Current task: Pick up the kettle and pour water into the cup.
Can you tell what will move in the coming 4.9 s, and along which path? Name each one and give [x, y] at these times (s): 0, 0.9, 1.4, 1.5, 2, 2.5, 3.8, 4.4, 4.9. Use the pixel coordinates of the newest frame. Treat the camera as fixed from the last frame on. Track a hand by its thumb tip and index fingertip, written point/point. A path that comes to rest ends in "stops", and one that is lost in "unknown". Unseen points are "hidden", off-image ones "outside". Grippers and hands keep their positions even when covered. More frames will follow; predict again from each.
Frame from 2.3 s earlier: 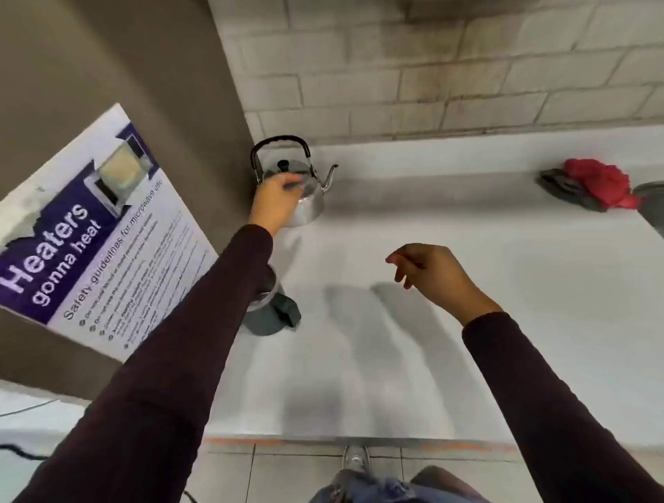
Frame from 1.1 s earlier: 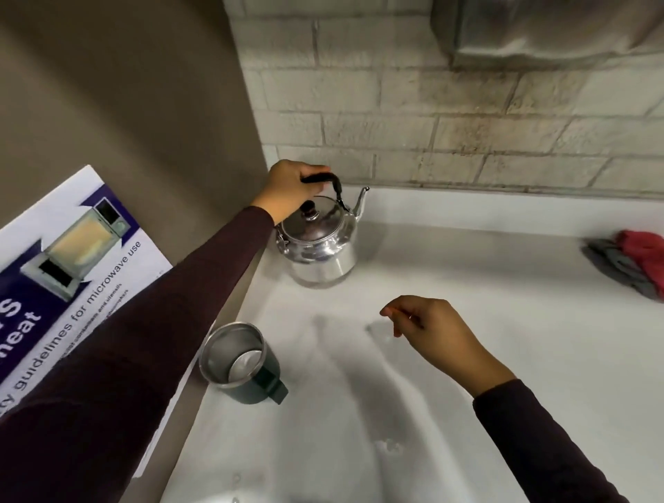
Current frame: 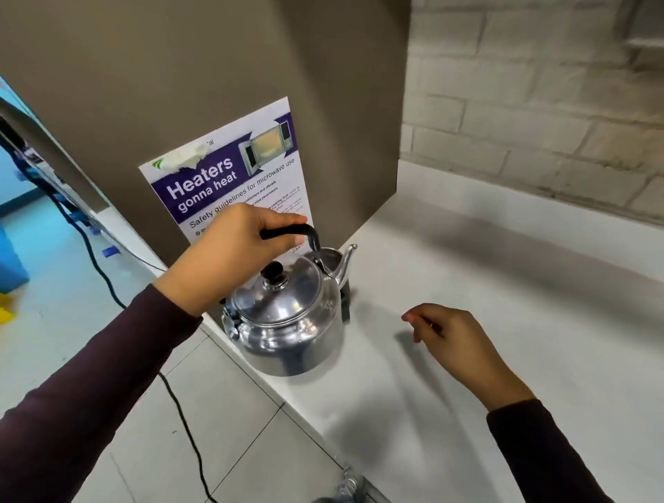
silver kettle with black handle: [285, 313] [237, 339] [217, 347] [216, 347] [206, 353] [197, 357] [191, 356] [209, 361] [255, 347]
left hand: [309, 240]/[319, 215] [271, 246]/[274, 237] [261, 248]/[267, 242] [261, 245]/[269, 239] [261, 249]/[269, 247] [259, 249]/[267, 248] [259, 243]/[268, 244] [264, 255]/[277, 252] [280, 271]/[294, 253]
right hand: [411, 316]/[401, 324] [399, 318]/[390, 324] [399, 321]/[391, 326] [398, 321]/[391, 327] [396, 318]/[388, 324] [397, 319]/[389, 325] [395, 321]/[385, 326] [392, 322]/[384, 327] [400, 318]/[393, 323]

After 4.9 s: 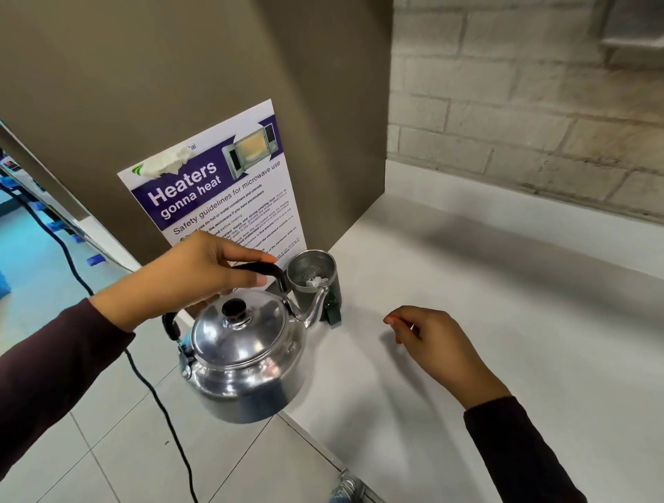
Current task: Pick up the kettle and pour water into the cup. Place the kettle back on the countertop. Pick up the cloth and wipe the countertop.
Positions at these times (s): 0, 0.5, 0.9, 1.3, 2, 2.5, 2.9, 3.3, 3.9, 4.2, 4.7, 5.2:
silver kettle with black handle: [246, 353] [348, 282] [405, 249] [409, 233] [397, 215] [398, 210] stops
grey cloth: hidden outside outside outside outside outside outside outside outside outside outside [511, 335]
left hand: [268, 276]/[281, 257] [365, 193]/[371, 190] [455, 177]/[417, 185] [455, 182]/[422, 186] [433, 167]/[410, 174] [464, 211]/[471, 212] [578, 334]/[595, 354] outside outside outside [646, 394]/outside [430, 327]/[446, 340]
right hand: [391, 319]/[384, 324] [455, 304]/[446, 308] [504, 310]/[493, 312] [500, 304]/[492, 310] [475, 283]/[470, 290] [518, 318]/[508, 322] outside outside outside outside outside [559, 258]/[558, 261]

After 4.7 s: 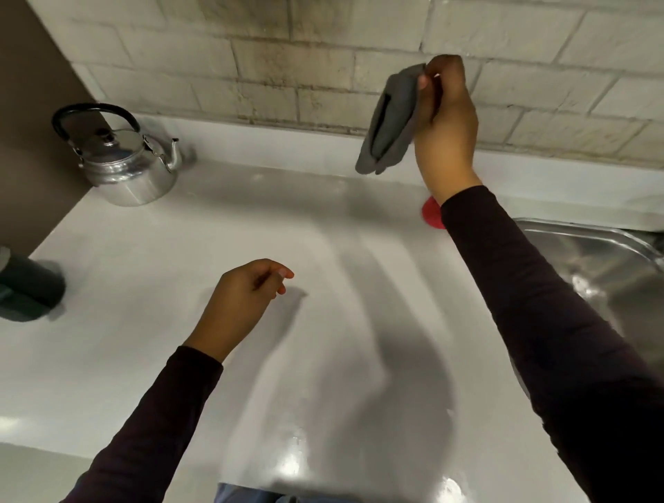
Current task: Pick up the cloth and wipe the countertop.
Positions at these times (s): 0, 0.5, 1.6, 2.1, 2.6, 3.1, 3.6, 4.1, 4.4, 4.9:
dark green metal mug: [28, 285] [28, 285] [33, 278] [10, 288] outside outside outside outside [4, 291] [47, 268]
grey cloth: [391, 119] [160, 260] [177, 267] [108, 262] [128, 291] [63, 273] [50, 346] [81, 354] [163, 298] [194, 292]
left hand: [278, 270]/[292, 278] [80, 281]/[97, 287] outside/[2, 288] outside outside outside outside outside outside [7, 283]/outside
right hand: [429, 71]/[420, 74] [150, 174]/[140, 177] [138, 273]/[141, 242] [77, 259]/[68, 244] [91, 312]/[76, 281] [32, 275]/[30, 270] outside [36, 387]/outside [133, 314]/[114, 291] [161, 300]/[155, 273]

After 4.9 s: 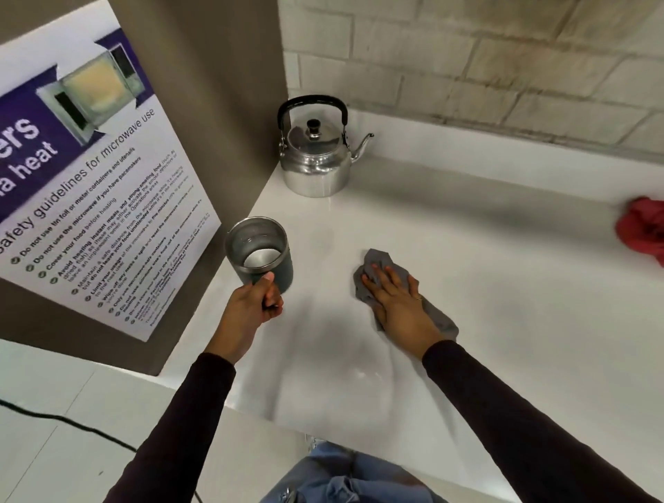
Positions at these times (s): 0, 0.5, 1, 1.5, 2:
grey cloth: [396, 294] [396, 291] [414, 328] [616, 310] outside
left hand: [273, 272]/[264, 297] [268, 261]/[268, 286] [286, 297]/[292, 315] [498, 297]/[495, 322] [598, 280]/[603, 302]
right hand: [374, 300]/[366, 271] [379, 294]/[365, 271] [401, 321]/[385, 310] [620, 274]/[636, 295] outside

